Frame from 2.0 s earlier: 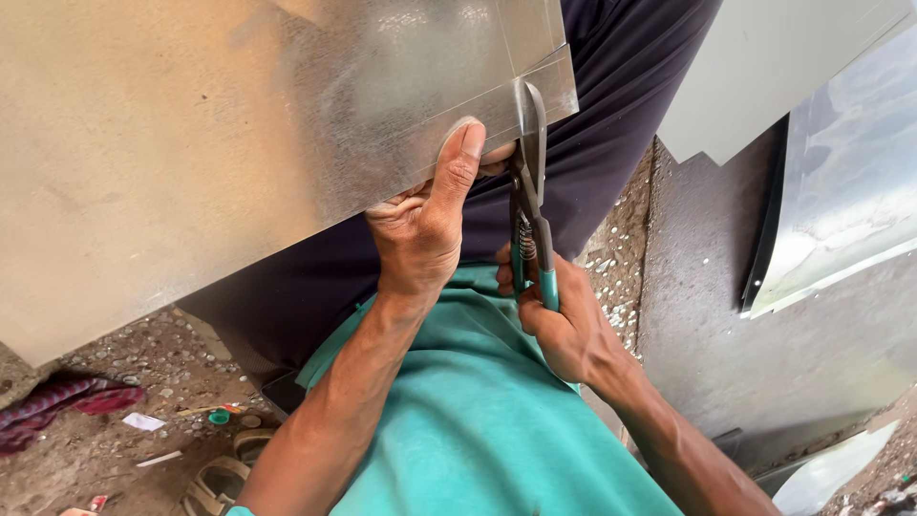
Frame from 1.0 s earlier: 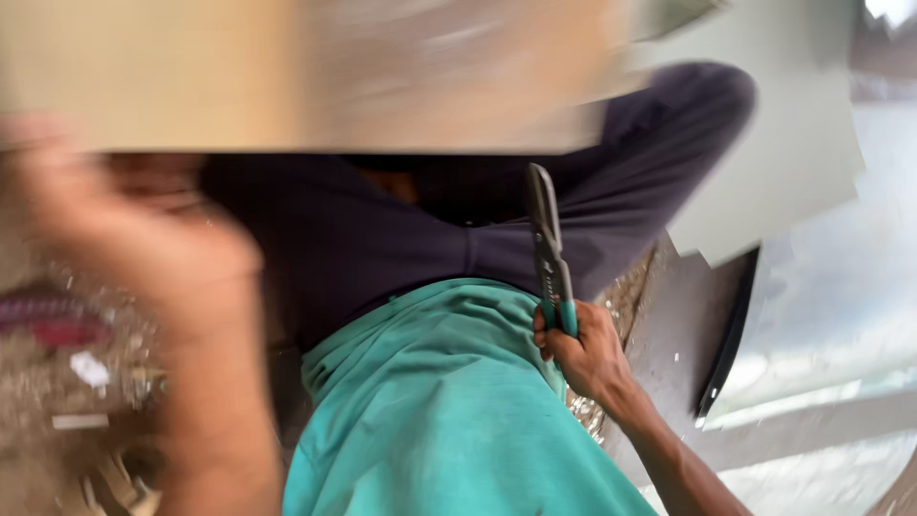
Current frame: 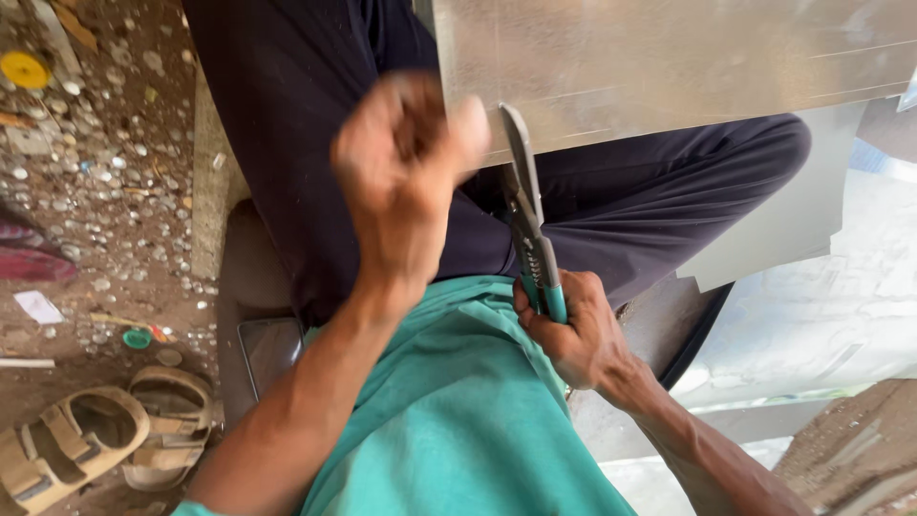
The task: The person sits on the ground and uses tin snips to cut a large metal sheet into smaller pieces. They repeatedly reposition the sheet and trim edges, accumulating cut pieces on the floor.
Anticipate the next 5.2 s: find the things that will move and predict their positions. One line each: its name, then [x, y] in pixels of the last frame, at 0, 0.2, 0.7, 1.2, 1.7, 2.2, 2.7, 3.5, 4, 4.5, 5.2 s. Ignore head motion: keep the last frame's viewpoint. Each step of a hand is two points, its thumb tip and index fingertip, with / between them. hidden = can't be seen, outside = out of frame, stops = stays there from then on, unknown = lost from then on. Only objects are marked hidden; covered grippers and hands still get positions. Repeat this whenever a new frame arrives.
left hand: [477, 84]/[469, 106] outside/[462, 68] [648, 145]/[646, 134] [666, 157]/[665, 140] [674, 168]/[650, 169] [158, 47]/[194, 44] [446, 112]/[453, 109] outside/[452, 26] [630, 156]/[631, 143] [650, 156]/[652, 143] [541, 173]/[562, 140]
right hand: [530, 315]/[526, 317] [561, 322]/[542, 313] [578, 335]/[565, 273] [570, 320]/[560, 285] [634, 329]/[629, 321] [589, 331]/[573, 321] [534, 322]/[480, 257] [544, 315]/[515, 297] [581, 348]/[563, 281] [576, 312]/[564, 286] [604, 319]/[598, 319]

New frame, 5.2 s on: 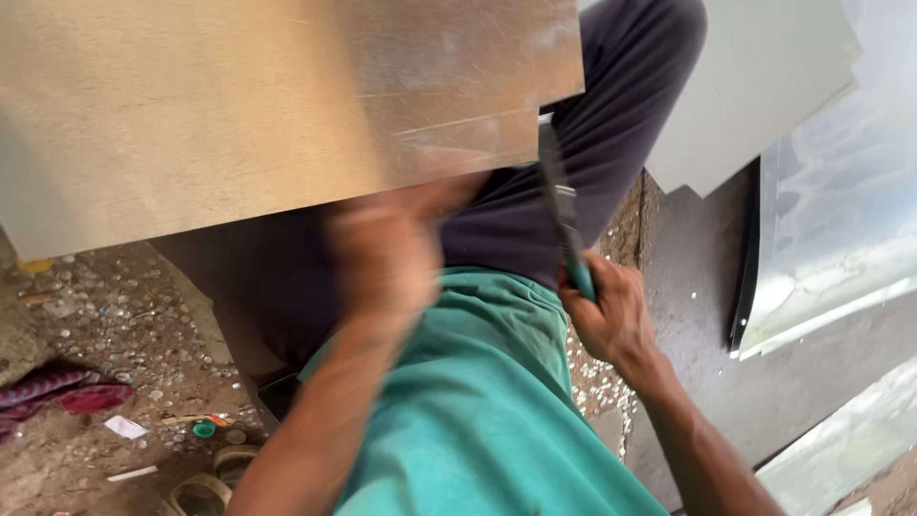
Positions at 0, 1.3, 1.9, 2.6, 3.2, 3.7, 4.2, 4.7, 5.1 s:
left hand: [422, 191]/[431, 154] [338, 151]/[352, 163] [481, 128]/[484, 119] [526, 123]/[522, 112] [525, 177]/[511, 118] outside outside outside [180, 177]/[156, 145]
right hand: [574, 297]/[569, 299] [501, 310]/[495, 309] [533, 330]/[509, 272] [532, 277]/[526, 276] [543, 301]/[542, 294] [537, 297]/[529, 301] [540, 295]/[531, 298] [548, 291]/[537, 290] [490, 302]/[459, 284]

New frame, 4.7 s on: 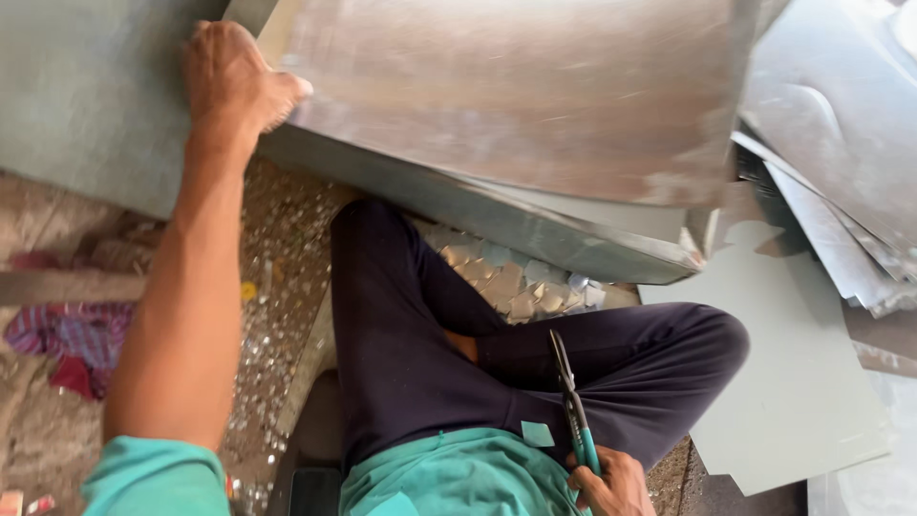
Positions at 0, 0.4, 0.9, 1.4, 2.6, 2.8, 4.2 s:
shiny metal sheet with white patches: [516, 86] [524, 165] [496, 191] [501, 197] [501, 246] [488, 237] [581, 242]
left hand: [308, 94]/[275, 76] [402, 265]/[396, 248] [418, 260]/[422, 257] [412, 194]/[412, 227] [596, 304]/[591, 295] [590, 284]/[573, 273] [486, 294]/[491, 289]
right hand: [582, 468]/[572, 467] [536, 436]/[513, 416] [508, 397]/[475, 360] [510, 386]/[503, 384] [562, 436]/[556, 425] [600, 447]/[598, 437] [539, 445]/[512, 406]

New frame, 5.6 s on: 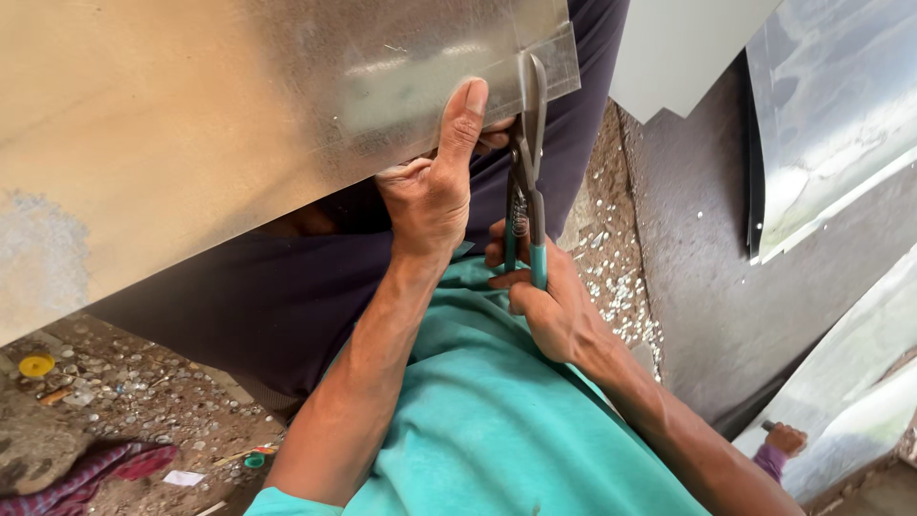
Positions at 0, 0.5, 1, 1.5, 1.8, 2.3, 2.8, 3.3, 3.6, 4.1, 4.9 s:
shiny metal sheet with white patches: [258, 115] [232, 128] [166, 62] [293, 32] [290, 69] [276, 94] [132, 152] [207, 146] [195, 160] [38, 37] outside
left hand: [479, 102]/[474, 90] [464, 105]/[457, 95] outside/[8, 185] [257, 224]/[272, 204] [272, 217]/[288, 199] [239, 190]/[268, 199] [369, 186]/[375, 186] [439, 145]/[427, 128] [440, 137]/[433, 124] [464, 170]/[449, 129] [325, 197]/[329, 184]
right hand: [524, 294]/[499, 237] [588, 249]/[582, 246] [570, 283]/[563, 283] [509, 356]/[454, 316] [479, 331]/[422, 283] [477, 300]/[472, 300] [530, 314]/[496, 272] [506, 305]/[478, 254] [503, 293]/[493, 281] [563, 294]/[551, 288] [503, 340]/[454, 302]

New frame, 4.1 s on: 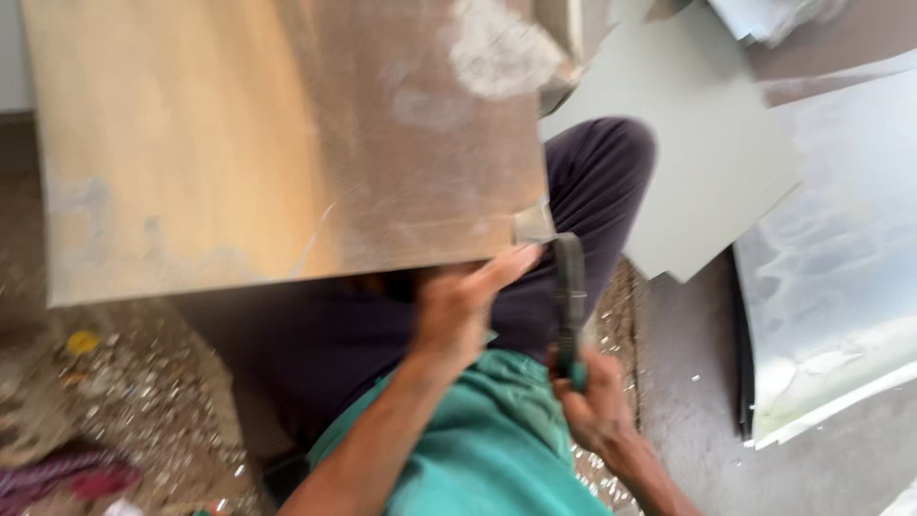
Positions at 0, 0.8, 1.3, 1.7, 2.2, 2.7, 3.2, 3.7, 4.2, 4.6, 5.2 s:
shiny metal sheet with white patches: [287, 129] [453, 131] [444, 154] [442, 167] [391, 173] [397, 183] [275, 9] outside outside stops
left hand: [497, 249]/[487, 224] [391, 258]/[393, 250] [400, 262]/[401, 259] [361, 184]/[385, 237] [539, 218]/[534, 206] [546, 214]/[542, 203] [573, 256]/[543, 220] [457, 220]/[430, 166] [467, 180]/[461, 106] outside outside
right hand: [559, 376]/[549, 370] [508, 402]/[466, 368] [501, 371]/[486, 362] [533, 380]/[503, 362] [537, 377]/[520, 326] [532, 360]/[520, 343] [583, 388]/[576, 381] [540, 382]/[530, 372] [534, 373]/[519, 363] [531, 366]/[515, 359] [530, 371]/[522, 368]

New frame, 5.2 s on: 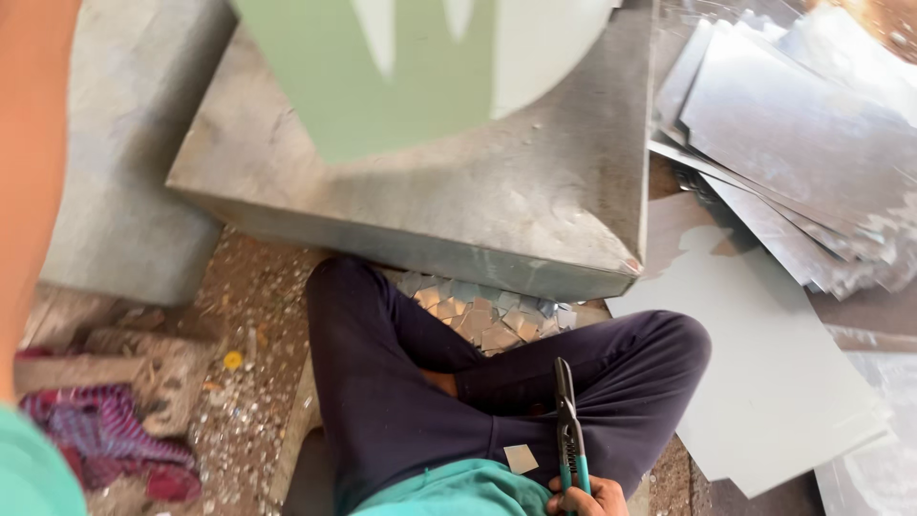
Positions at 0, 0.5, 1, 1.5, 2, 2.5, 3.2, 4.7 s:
grey-coated metal sheet: [415, 64] [478, 150] [460, 172] [459, 218] [458, 235] [452, 239] stops
left hand: [325, 160]/[321, 136] [388, 247]/[378, 249] [300, 267]/[295, 261] [419, 302]/[414, 297] [428, 319]/[434, 317] [428, 322]/[434, 322] [528, 326]/[525, 319] [327, 288]/[343, 278]
right hand: [567, 491]/[560, 487] [575, 478]/[563, 478] [573, 476]/[568, 471] [546, 461]/[539, 452] [532, 439]/[494, 406] [532, 424]/[520, 423] [561, 493]/[543, 441] [566, 500]/[552, 496]

